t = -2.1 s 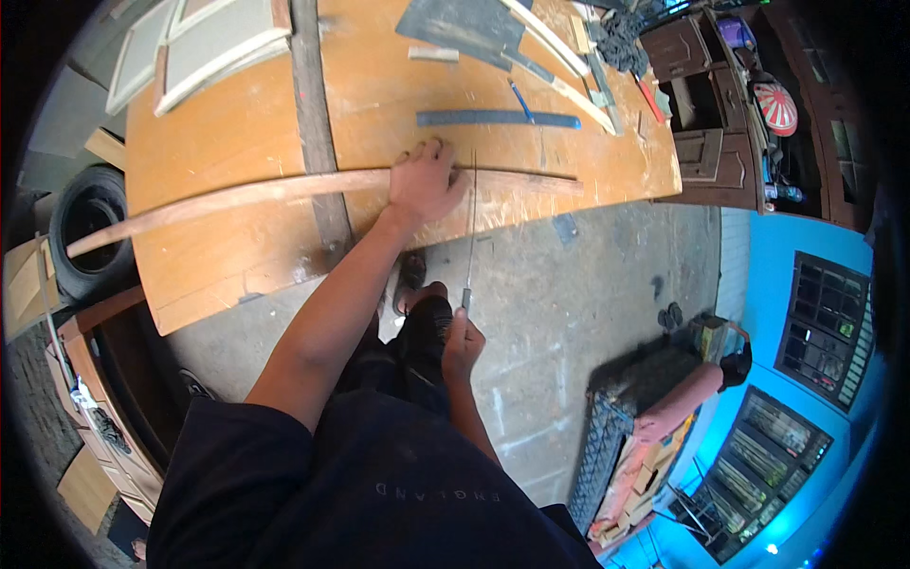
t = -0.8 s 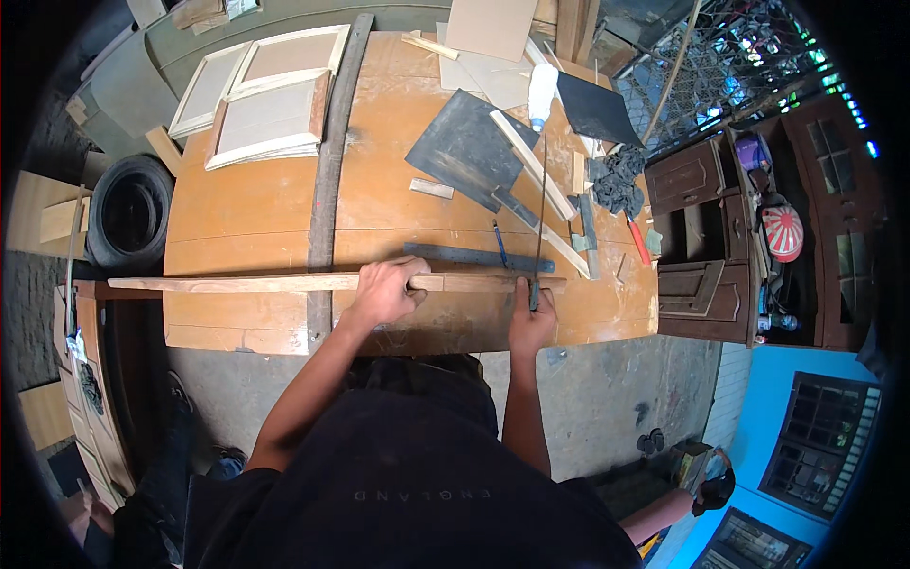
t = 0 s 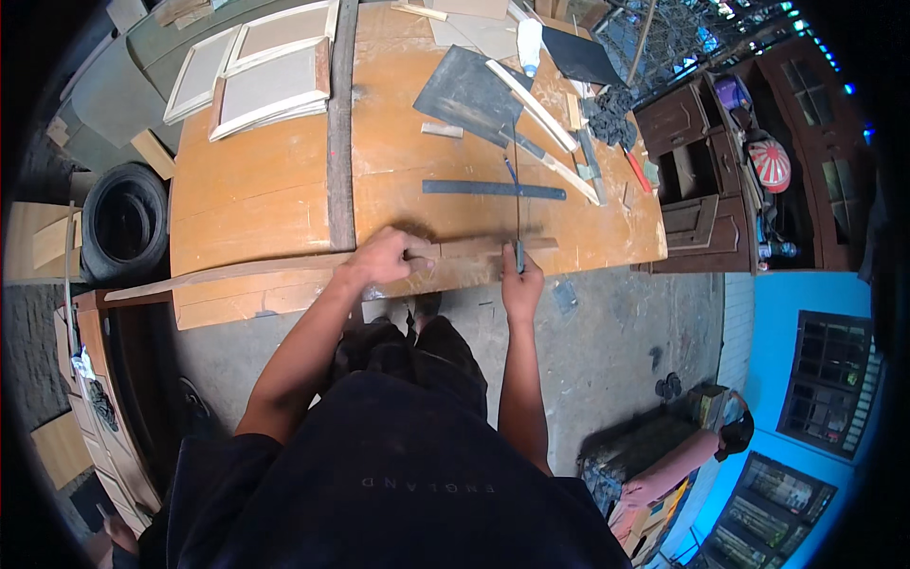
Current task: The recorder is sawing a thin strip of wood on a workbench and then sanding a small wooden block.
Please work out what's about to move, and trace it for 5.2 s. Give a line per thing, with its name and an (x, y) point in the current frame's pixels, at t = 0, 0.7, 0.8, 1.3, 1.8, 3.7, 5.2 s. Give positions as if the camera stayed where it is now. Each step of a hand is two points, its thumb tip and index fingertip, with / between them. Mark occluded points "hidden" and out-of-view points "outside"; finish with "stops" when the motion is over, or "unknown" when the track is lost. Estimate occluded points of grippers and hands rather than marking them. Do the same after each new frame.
hand saw: (518, 206) (444, 288) (441, 288) (439, 273) (436, 306) (435, 307) (440, 316)
left hand: (426, 266)/(428, 254) (420, 278)/(415, 258) (420, 278)/(412, 261) (421, 277)/(410, 263) (413, 265)/(404, 255) stops
right hand: (507, 247)/(505, 265) (434, 328)/(430, 338) (432, 328)/(428, 338) (438, 321)/(427, 334) (455, 363)/(444, 376) (445, 357)/(438, 377) (447, 364)/(439, 388)

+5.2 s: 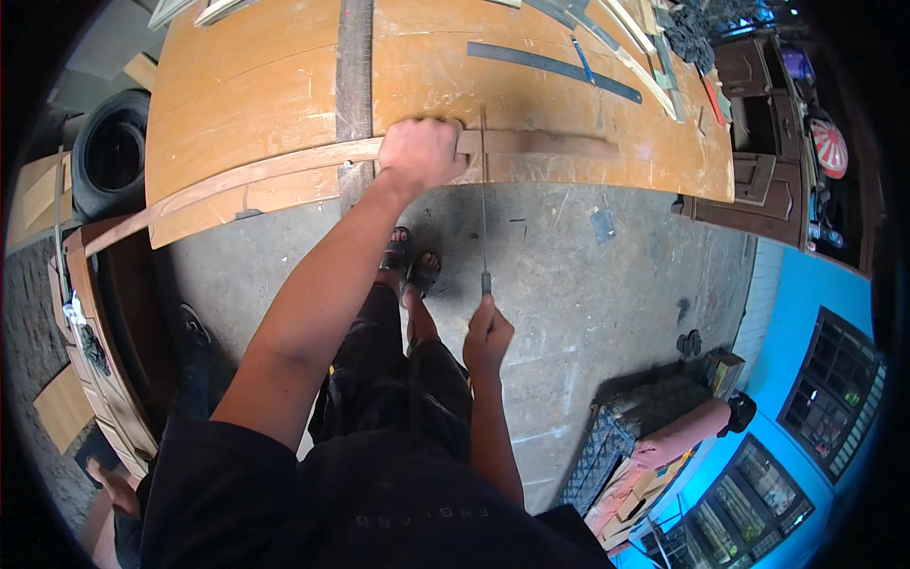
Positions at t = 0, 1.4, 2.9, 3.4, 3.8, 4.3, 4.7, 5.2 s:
hand saw: (485, 220) (492, 150) (490, 215) (493, 216) (495, 215) (490, 149) (486, 203) (487, 217)
right hand: (489, 284)/(474, 314) (492, 218)/(478, 244) (497, 292)/(485, 323) (498, 291)/(487, 321) (501, 290)/(489, 322) (495, 218)/(484, 254) (485, 265)/(470, 295) (482, 287)/(472, 315)

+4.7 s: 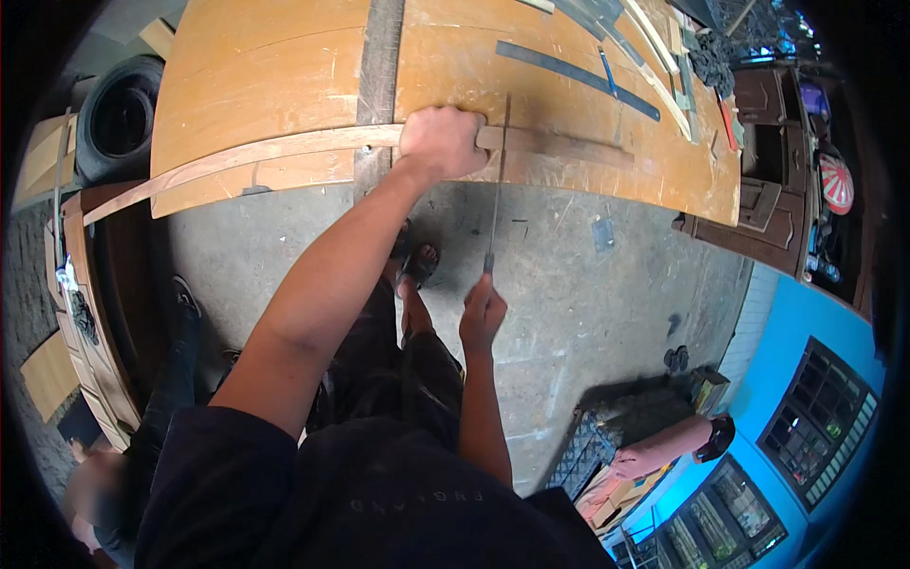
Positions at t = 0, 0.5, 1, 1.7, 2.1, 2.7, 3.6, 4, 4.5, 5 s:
hand saw: (496, 202) (495, 216) (494, 213) (502, 149) (489, 235) (493, 213) (501, 179) (511, 111) (516, 117) (511, 141)
right hand: (490, 263)/(472, 292) (484, 285)/(471, 311) (487, 281)/(472, 316) (500, 224)/(485, 261) (476, 301)/(456, 320) (486, 278)/(467, 306) (490, 254)/(472, 284) (505, 187)/(491, 222) (506, 194)/(492, 227) (510, 209)/(496, 249)

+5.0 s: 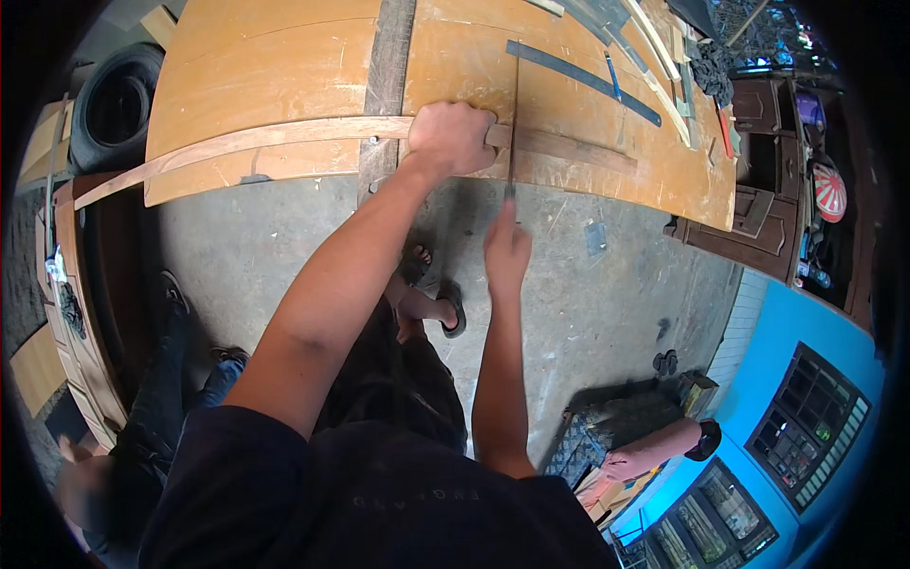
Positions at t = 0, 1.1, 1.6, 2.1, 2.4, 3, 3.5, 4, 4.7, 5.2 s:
long wooden strip: (360, 127) (362, 128) (358, 130) (357, 128) (358, 126) (355, 127) (359, 127) (354, 127) (336, 129) (341, 125)
hand saw: (513, 138) (516, 136) (509, 177) (499, 230) (506, 188) (504, 158) (499, 199) (497, 208) (498, 153) (509, 126)
left hand: (483, 149)/(479, 134) (489, 150)/(481, 134) (486, 147)/(478, 133) (481, 148)/(477, 134) (478, 146)/(474, 132) (476, 146)/(472, 133) (483, 141)/(476, 126) (480, 144)/(474, 127) (494, 119)/(466, 141) (493, 118)/(462, 145)
right hand: (511, 207)/(495, 247) (515, 205)/(501, 247) (505, 247)/(487, 286) (489, 302)/(475, 334) (494, 257)/(478, 286) (493, 229)/(475, 259) (488, 264)/(470, 301) (492, 272)/(474, 305) (488, 226)/(468, 258) (491, 202)/(471, 235)

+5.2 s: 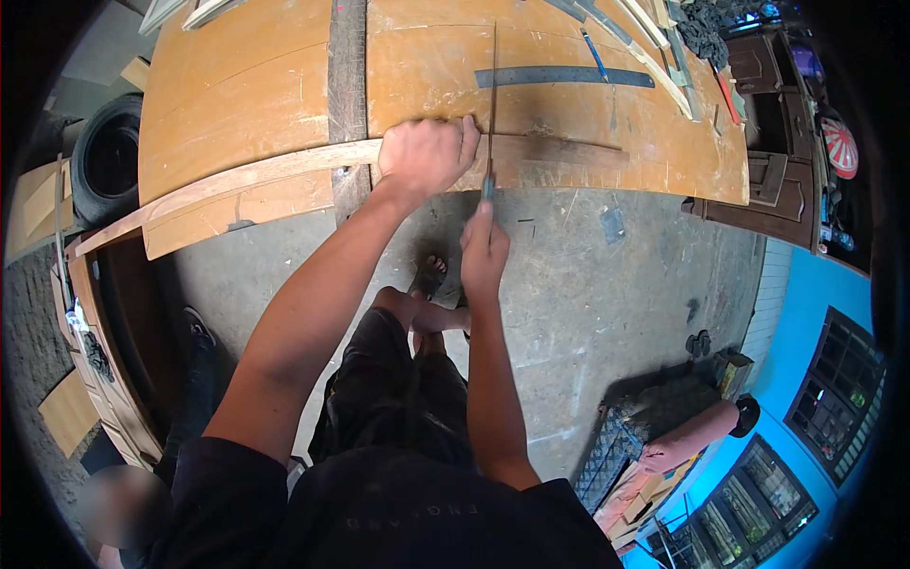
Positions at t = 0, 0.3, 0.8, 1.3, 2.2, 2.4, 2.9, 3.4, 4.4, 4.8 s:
hand saw: (492, 128) (490, 199) (488, 216) (489, 224) (484, 225) (492, 147) (493, 135) (497, 134) (494, 128) (484, 181)
right hand: (485, 212)/(469, 249) (482, 269)/(467, 302) (484, 284)/(467, 315) (481, 293)/(467, 323) (480, 292)/(461, 321) (492, 218)/(470, 260) (491, 206)/(473, 249) (490, 206)/(473, 247) (488, 224)/(467, 264) (480, 257)/(462, 292)

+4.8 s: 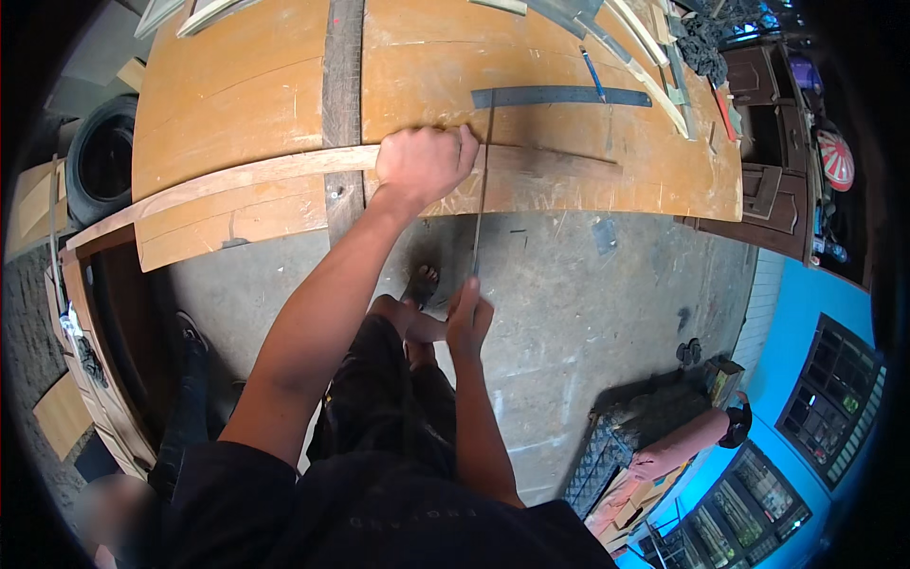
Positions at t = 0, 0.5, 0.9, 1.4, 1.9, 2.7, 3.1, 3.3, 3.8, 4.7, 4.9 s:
long wooden strip: (307, 162) (309, 158) (310, 146) (311, 149) (313, 148) (296, 147) (299, 149) (294, 153) (312, 153) hidden hidden
hand saw: (482, 199) (488, 178) (499, 170) (500, 152) (498, 146) (500, 194) (624, 224) (620, 212) (583, 93) hidden hidden
short wooden block: hidden hidden hidden hidden hidden (566, 215) (566, 215) hidden hidden (494, 194) (482, 211)
left hand: (468, 133)/(441, 163) (469, 134)/(442, 163) (478, 157)/(451, 178) (473, 140)/(451, 164) (472, 131)/(447, 158) (469, 123)/(443, 148) (470, 122)/(445, 147) (466, 120)/(444, 139) (459, 118)/(445, 89) (402, 60)/(405, 18) (383, 63)/(384, 17)
right hand: (476, 276)/(457, 309) (482, 257)/(462, 294) (475, 244)/(449, 274) (485, 234)/(462, 267) (483, 228)/(460, 266) (480, 283)/(461, 314) (574, 234)/(560, 232) (574, 234)/(566, 242) (598, 131)/(619, 131) (465, 198)/(474, 193) (459, 213)/(460, 209)

